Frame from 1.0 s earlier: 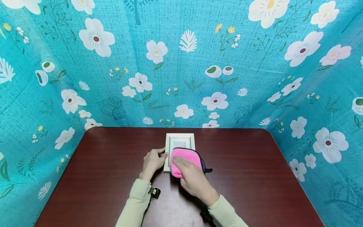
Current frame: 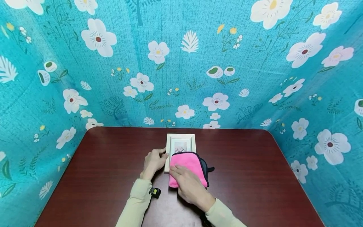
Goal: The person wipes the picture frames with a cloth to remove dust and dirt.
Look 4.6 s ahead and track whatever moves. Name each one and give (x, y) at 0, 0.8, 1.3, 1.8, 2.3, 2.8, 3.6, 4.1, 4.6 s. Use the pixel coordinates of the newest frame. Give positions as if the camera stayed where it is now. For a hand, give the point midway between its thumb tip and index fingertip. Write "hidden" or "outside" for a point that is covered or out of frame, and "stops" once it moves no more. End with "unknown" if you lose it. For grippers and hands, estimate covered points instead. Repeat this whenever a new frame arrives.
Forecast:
pink cloth with black trim: (188, 169) (196, 170) (199, 171) (203, 172) (208, 174) (209, 170) (179, 176) (181, 175) (188, 175)
right hand: (178, 177) (187, 178) (190, 179) (194, 179) (198, 179) (201, 173) (171, 184) (175, 183) (182, 183)

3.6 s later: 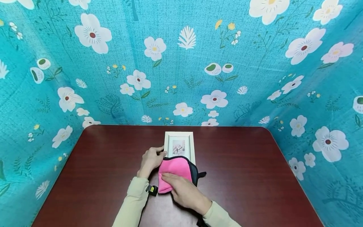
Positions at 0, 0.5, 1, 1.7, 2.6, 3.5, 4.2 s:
pink cloth with black trim: (177, 174) (179, 173) (186, 173) (199, 174) (189, 163) (177, 173) (185, 173)
right hand: (169, 182) (173, 181) (180, 181) (194, 182) (188, 169) (169, 181) (178, 181)

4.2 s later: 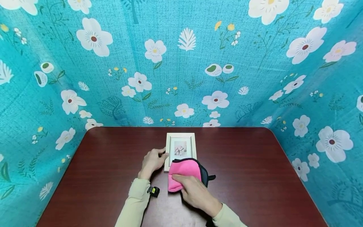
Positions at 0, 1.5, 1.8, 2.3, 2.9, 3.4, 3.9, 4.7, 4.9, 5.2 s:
pink cloth with black trim: (187, 175) (210, 173) (214, 167) (193, 138) (185, 141) (185, 141) (188, 141) (196, 142) (197, 143) (195, 140)
right hand: (180, 182) (209, 179) (217, 173) (197, 137) (179, 148) (180, 149) (182, 150) (192, 148) (193, 147) (194, 144)

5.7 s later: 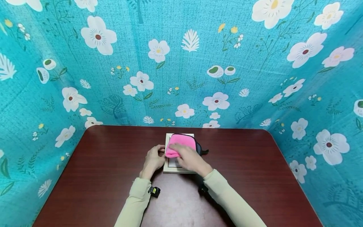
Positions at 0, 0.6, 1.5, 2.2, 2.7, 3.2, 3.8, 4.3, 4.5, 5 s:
pink cloth with black trim: (183, 146) (185, 148) (192, 150) (204, 144) (189, 137) (183, 141) (187, 142) (193, 142) (196, 143) (188, 141)
right hand: (177, 151) (178, 157) (188, 159) (204, 148) (192, 136) (178, 150) (181, 150) (188, 148) (192, 147) (185, 143)

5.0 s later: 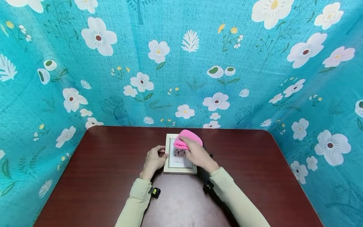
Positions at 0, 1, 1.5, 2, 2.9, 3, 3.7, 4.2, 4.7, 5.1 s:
pink cloth with black trim: (188, 141) (188, 148) (191, 150) (197, 151) (186, 158) (187, 158) (196, 155) (197, 152) (185, 154) (189, 155)
right hand: (185, 143) (181, 159) (186, 161) (192, 158) (181, 167) (182, 167) (192, 164) (197, 157) (179, 161) (184, 163)

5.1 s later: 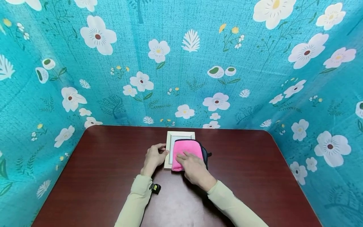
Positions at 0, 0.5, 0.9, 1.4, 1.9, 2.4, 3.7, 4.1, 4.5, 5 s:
pink cloth with black trim: (189, 155) (193, 153) (196, 151) (203, 156) (182, 189) (179, 193) (178, 195) (177, 196) (177, 196) (167, 180)
left hand: (170, 147) (170, 147) (170, 147) (170, 147) (170, 148) (170, 148) (172, 176) (172, 184) (172, 186) (165, 172)
right hand: (184, 164) (188, 162) (191, 158) (206, 153) (189, 174) (191, 179) (197, 181) (198, 148) stops

